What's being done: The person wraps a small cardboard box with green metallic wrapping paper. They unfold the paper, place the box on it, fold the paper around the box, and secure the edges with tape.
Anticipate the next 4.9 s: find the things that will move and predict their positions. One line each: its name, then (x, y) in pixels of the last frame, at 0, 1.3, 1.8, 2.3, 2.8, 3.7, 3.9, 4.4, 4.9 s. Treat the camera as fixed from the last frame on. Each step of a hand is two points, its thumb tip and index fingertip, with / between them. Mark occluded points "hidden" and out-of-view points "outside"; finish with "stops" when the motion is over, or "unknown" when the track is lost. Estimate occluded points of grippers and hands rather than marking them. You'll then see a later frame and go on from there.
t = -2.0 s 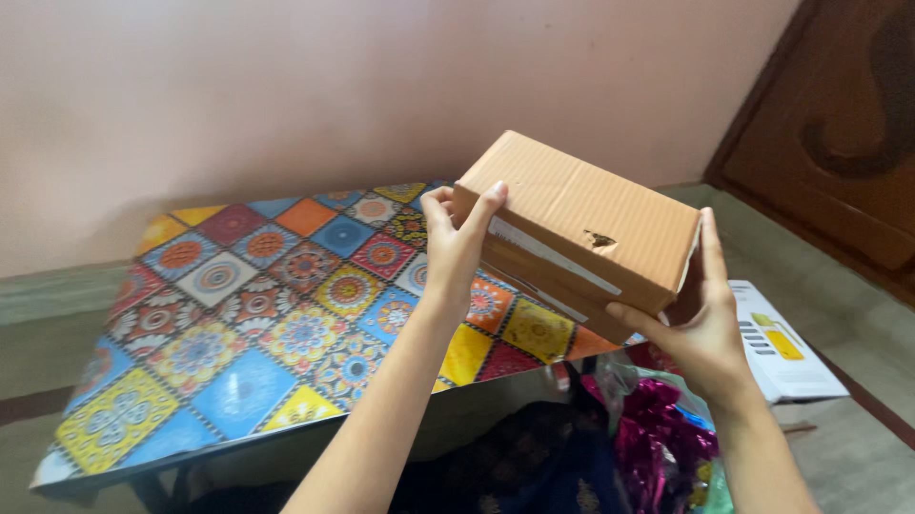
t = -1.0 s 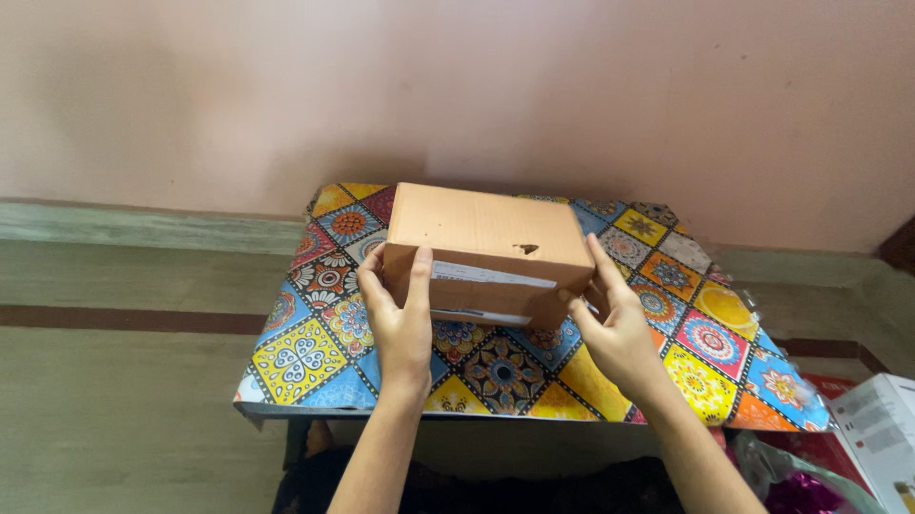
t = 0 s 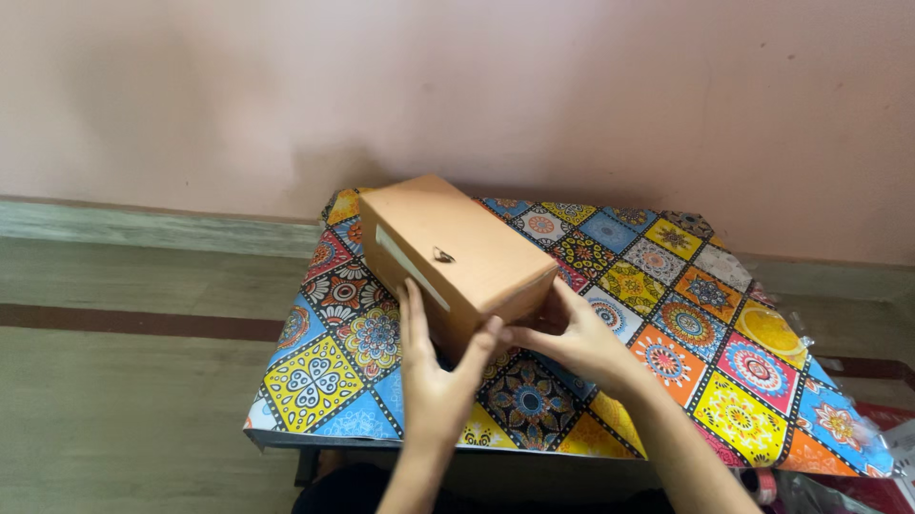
brown cardboard box: (455, 266) (403, 214) (403, 214) (403, 214) (403, 214) hidden hidden hidden hidden
left hand: (497, 326)/(406, 278) (614, 376)/(580, 287) (834, 480)/(831, 374) outside outside outside outside outside outside
right hand: (509, 334)/(515, 279) (664, 386)/(723, 307) (900, 495)/outside outside outside outside outside outside outside

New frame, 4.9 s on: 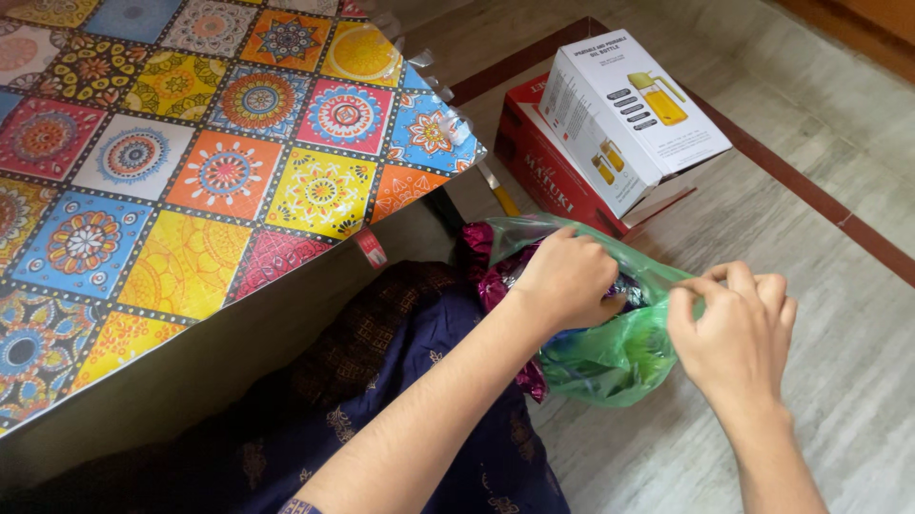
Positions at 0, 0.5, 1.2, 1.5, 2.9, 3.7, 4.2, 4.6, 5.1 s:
green metallic wrapping paper with silver back: hidden hidden hidden hidden hidden (614, 288) (648, 300) (662, 282) (700, 248)
green plastic bag: (608, 336) (633, 325) (630, 334) (636, 332) (646, 343) (641, 358) (655, 371) stops
bunch of crumpled pink, blue and purple foil wrappers: (550, 293) (572, 301) (552, 290) (543, 288) (544, 283) (526, 284) (567, 305) (551, 289) (557, 283)
left hand: (618, 304)/(585, 289) (601, 317)/(604, 227) (597, 315)/(603, 297) (622, 301)/(610, 282) (621, 313)/(634, 294) (618, 304)/(603, 271) (578, 289)/(588, 275) (610, 333)/(608, 291) (620, 334)/(619, 300)
right hand: (683, 295)/(682, 292) (696, 287)/(684, 259) (645, 305)/(631, 284) (632, 281)/(628, 250) (661, 306)/(646, 262) (638, 317)/(629, 285) (674, 318)/(667, 299) (666, 311)/(655, 278) (696, 273)/(697, 256)

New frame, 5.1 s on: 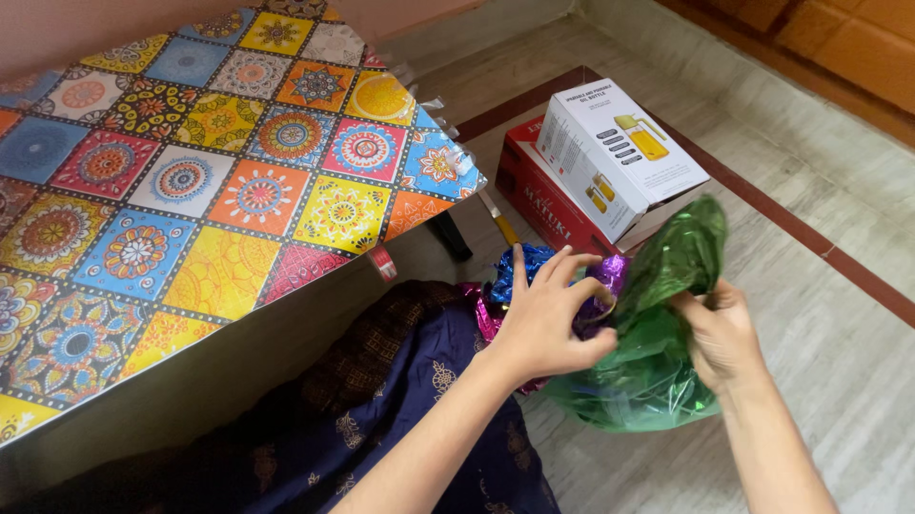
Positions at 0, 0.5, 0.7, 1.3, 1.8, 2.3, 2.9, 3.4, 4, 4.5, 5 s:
green metallic wrapping paper with silver back: (672, 264) (616, 255) (603, 257) (631, 290) (628, 245) (645, 266) (659, 249) (700, 247) (689, 258) (693, 292) (676, 288)
green plastic bag: (636, 378) (628, 380) (622, 375) (621, 384) (614, 383) (608, 397) (620, 410) (666, 462) stops
bunch of crumpled pink, blue and purple foil wrappers: (536, 293) (503, 290) (503, 290) (513, 283) (510, 282) (510, 282) (510, 282) (529, 300) (535, 320) (554, 318) (526, 370)
left hand: (600, 342)/(597, 311) (567, 291)/(571, 271) (556, 277)/(561, 256) (607, 329)/(587, 274) (590, 279)/(578, 273) (593, 327)/(591, 293) (595, 292)/(575, 295) (605, 383)/(586, 305) (621, 412)/(593, 345) (596, 419)/(585, 322) (606, 326)/(601, 324)
right hand: (670, 287)/(670, 271) (604, 339)/(658, 242) (608, 345)/(647, 258) (638, 310)/(633, 297) (609, 359)/(660, 276) (605, 367)/(620, 327) (619, 402)/(629, 335) (663, 333)/(657, 309) (645, 369)/(652, 339) (717, 324)/(690, 300) (650, 368)/(656, 319)

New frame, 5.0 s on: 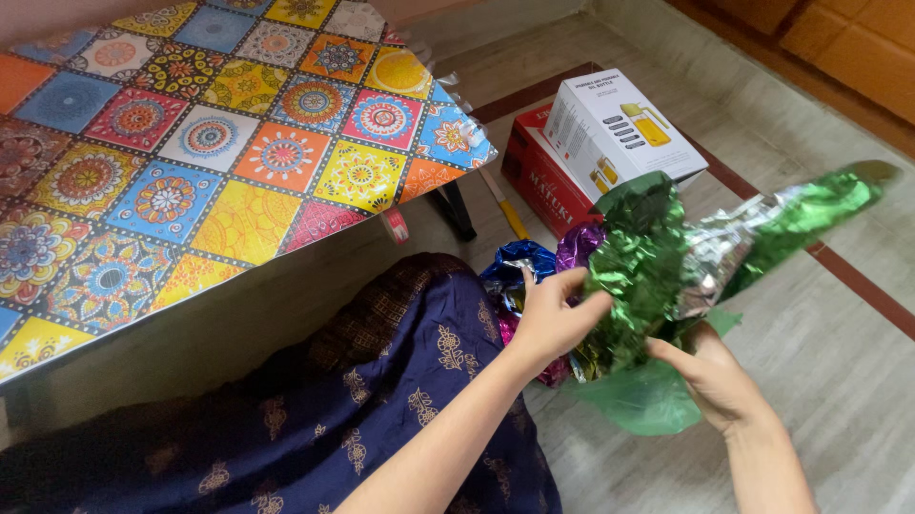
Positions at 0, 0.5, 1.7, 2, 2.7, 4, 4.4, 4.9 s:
green metallic wrapping paper with silver back: (679, 264) (627, 199) (343, 102) (287, 107) (222, 155) (149, 110) (157, 128) (151, 133)
left hand: (609, 296)/(605, 297) (507, 194)/(527, 203) (181, 163)/(220, 155) outside (166, 282)/(149, 257) outside outside outside
right hand: (650, 341)/(659, 297) (623, 348)/(644, 312) (395, 133)/(408, 89) (329, 111)/(340, 71) (320, 120)/(324, 112) (115, 268)/(62, 140) (152, 263)/(91, 145) (184, 251)/(95, 158)

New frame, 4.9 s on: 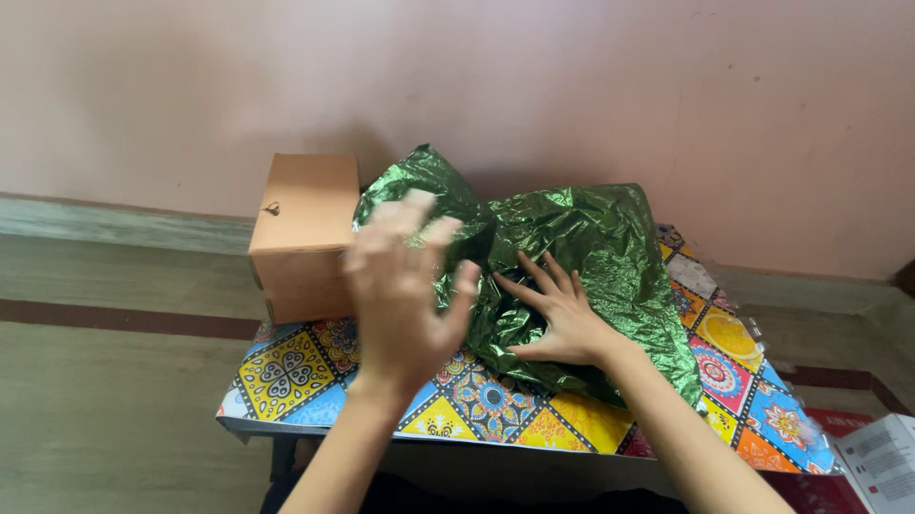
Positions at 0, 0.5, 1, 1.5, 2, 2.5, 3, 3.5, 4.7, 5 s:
green metallic wrapping paper with silver back: (543, 278) (542, 290) (532, 295) (538, 288) (571, 295) (550, 337) (540, 367) (563, 343) (516, 299) (509, 304)
left hand: (464, 277)/(446, 237) (469, 307)/(441, 316) (471, 328)/(462, 313) (480, 328)/(442, 275) (454, 302)/(425, 257) (514, 327)/(499, 288) (511, 343)/(486, 317) (492, 348)/(487, 322) (463, 218)/(440, 191) (447, 204)/(417, 188)
right hand: (513, 359)/(498, 276) (548, 291)/(552, 259) (518, 237)/(522, 189) (529, 204)/(544, 193) (520, 357)/(503, 308) (506, 471)/(505, 416) (533, 318)/(528, 278) (520, 242)/(516, 230) (510, 243)/(518, 214) (495, 217)/(511, 199)

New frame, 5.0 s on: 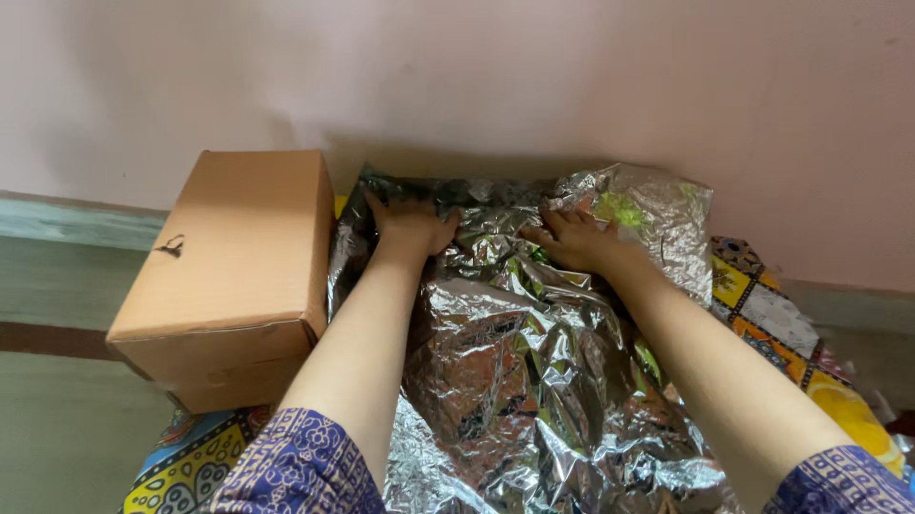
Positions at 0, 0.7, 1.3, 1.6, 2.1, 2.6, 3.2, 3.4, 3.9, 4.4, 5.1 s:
brown cardboard box: (229, 278) (229, 278) (229, 278) (229, 278) (229, 278) (229, 278) (229, 278) (268, 271) (247, 268) (361, 182) (564, 380)
green metallic wrapping paper with silver back: (536, 343) (564, 360) (568, 373) (546, 397) (543, 406) (551, 392) (523, 403) stops
left hand: (461, 214)/(425, 191) (445, 192)/(413, 177) (559, 432)/(534, 346) outside/(500, 433) (482, 374)/(473, 311) (486, 300)/(458, 252) (385, 264)/(352, 218) (307, 241)/(232, 185) (304, 243)/(149, 163) (311, 277)/(212, 68) (447, 428)/(456, 243)
right hand: (522, 234)/(544, 206) (612, 217)/(648, 193) (623, 266)/(609, 253) (610, 292)/(621, 263) (631, 268)/(637, 246) (643, 270)/(649, 241) (578, 346)/(598, 293) (570, 358)/(597, 303) (569, 361)/(593, 308) (576, 356)/(596, 321) (729, 329)/(649, 320)

